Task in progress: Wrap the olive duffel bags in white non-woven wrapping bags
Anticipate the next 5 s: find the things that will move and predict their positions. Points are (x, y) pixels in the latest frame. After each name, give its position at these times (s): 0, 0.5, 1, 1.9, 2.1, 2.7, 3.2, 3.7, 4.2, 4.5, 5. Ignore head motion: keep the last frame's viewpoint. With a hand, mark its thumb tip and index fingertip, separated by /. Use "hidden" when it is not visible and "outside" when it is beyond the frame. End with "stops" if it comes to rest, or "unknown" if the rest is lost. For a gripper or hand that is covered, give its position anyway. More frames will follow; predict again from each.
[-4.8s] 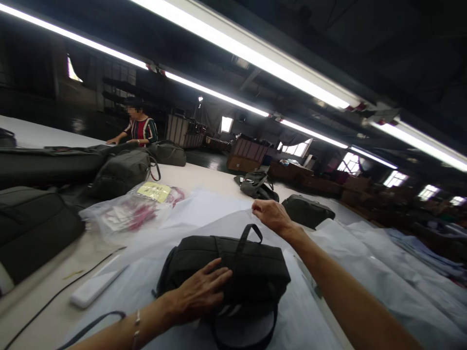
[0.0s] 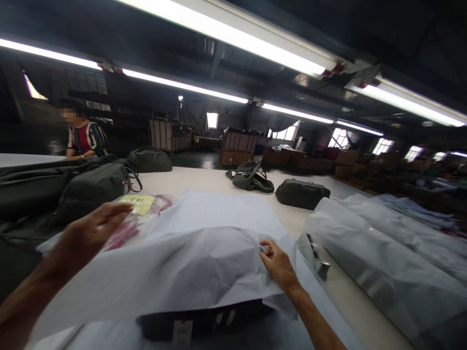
white non-woven wrapping sheet: (190, 274) (194, 267) (199, 259) (217, 290) (223, 295) (221, 301) (222, 307) (228, 321) (226, 314) (222, 305) (224, 302)
left hand: (126, 213)/(131, 210) (243, 271)/(250, 247) (250, 258)/(254, 248) (255, 273)/(259, 247) stops
right hand: (260, 253)/(259, 246) (259, 250)/(253, 233) (245, 282)/(244, 256) outside outside outside outside outside outside outside outside

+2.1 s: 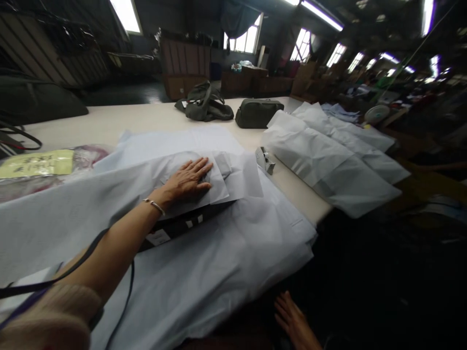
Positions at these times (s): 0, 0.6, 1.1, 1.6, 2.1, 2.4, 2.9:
white non-woven wrapping sheet: (182, 209) (182, 213) (185, 217) (189, 223) (187, 219) (183, 215) (183, 213)
right hand: (290, 294)/(281, 294) (269, 292)/(268, 290) (271, 299)/(268, 295) (271, 293)/(270, 286) (267, 285)/(261, 272) (274, 293)/(268, 281) (267, 316)/(260, 315)

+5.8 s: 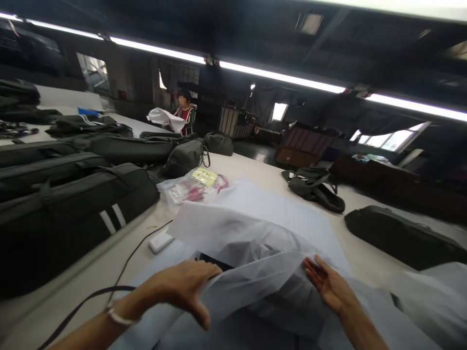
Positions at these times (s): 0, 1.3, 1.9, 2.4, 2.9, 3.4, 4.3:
white non-woven wrapping sheet: (252, 272) (263, 255) (268, 255) (272, 259) (272, 257) (284, 266) (275, 252)
right hand: (312, 259)/(314, 259) (334, 257)/(324, 259) (311, 247)/(306, 248) (313, 227)/(308, 247) (385, 290)/(369, 275) (422, 327)/(411, 334) (311, 272)/(307, 246)

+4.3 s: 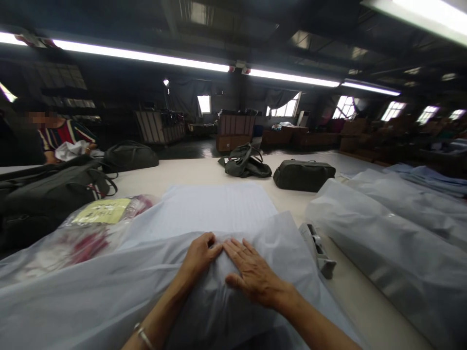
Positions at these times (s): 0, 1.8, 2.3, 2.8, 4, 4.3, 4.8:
white non-woven wrapping sheet: (179, 287) hidden hidden (178, 297) (177, 280) (164, 302) outside
right hand: (223, 281)/(221, 246) (320, 239)/(322, 246) (335, 262)/(341, 273) (302, 232)/(306, 235) (228, 238)/(215, 227) (231, 240)/(219, 226) (156, 282)/(155, 257)

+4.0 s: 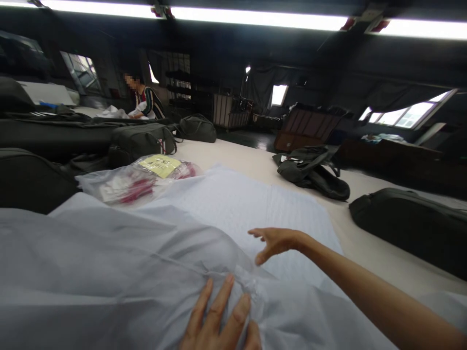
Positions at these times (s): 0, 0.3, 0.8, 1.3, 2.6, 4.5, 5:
white non-woven wrapping sheet: (168, 287) (148, 299) outside (14, 304) (58, 272) hidden hidden
left hand: (245, 332)/(251, 328) (254, 328)/(253, 334) (78, 342)/(103, 306) (20, 218)/(66, 216) (2, 243)/(5, 261) unknown
right hand: (258, 267)/(244, 233) (262, 277)/(250, 237) (122, 294)/(149, 245) (42, 260)/(66, 266) (135, 224)/(144, 235) outside unknown

